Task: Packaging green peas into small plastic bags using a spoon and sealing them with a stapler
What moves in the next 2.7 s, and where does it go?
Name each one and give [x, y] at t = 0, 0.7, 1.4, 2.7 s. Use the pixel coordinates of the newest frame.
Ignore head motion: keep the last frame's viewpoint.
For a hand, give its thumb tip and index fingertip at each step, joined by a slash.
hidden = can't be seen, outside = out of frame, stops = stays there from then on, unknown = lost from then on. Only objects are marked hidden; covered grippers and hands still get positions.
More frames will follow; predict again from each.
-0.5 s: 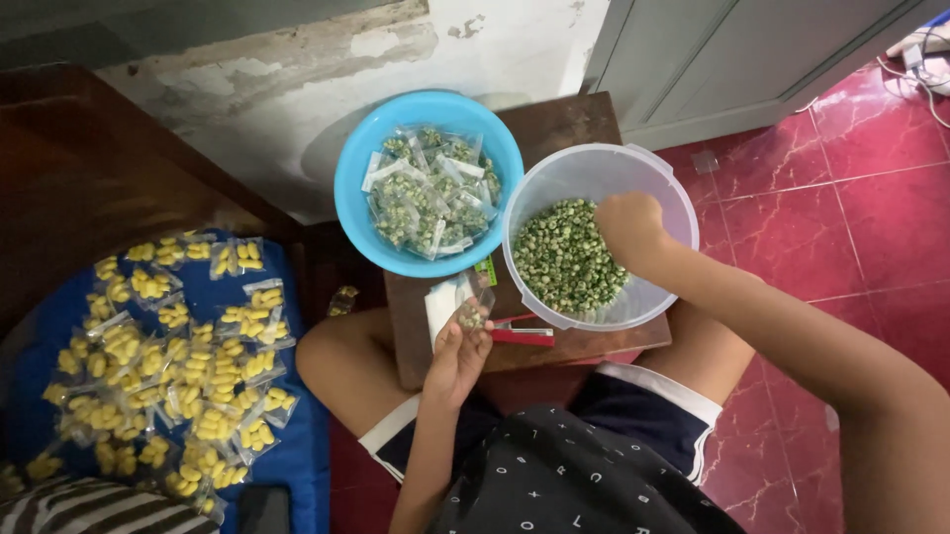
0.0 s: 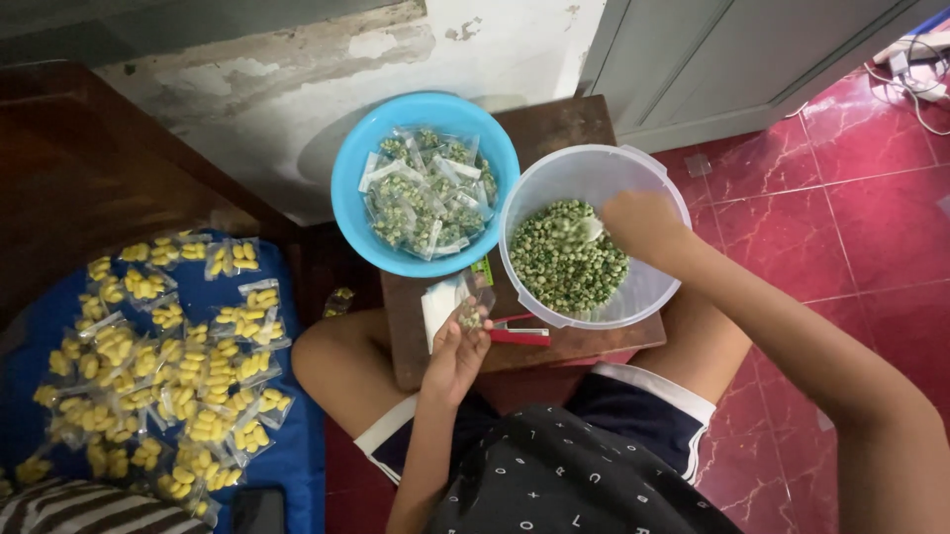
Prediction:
white plastic spoon: [592, 228] [575, 218] [565, 209] [549, 289]
small clear plastic bag of green peas: [472, 310] [471, 314] [471, 321] [506, 315]
left hand: [455, 322]/[471, 297] [453, 327]/[470, 303] [452, 333]/[470, 307] [494, 331]/[503, 300]
right hand: [622, 229]/[625, 230] [598, 218]/[598, 225] [602, 221]/[590, 216] [598, 300]/[581, 286]

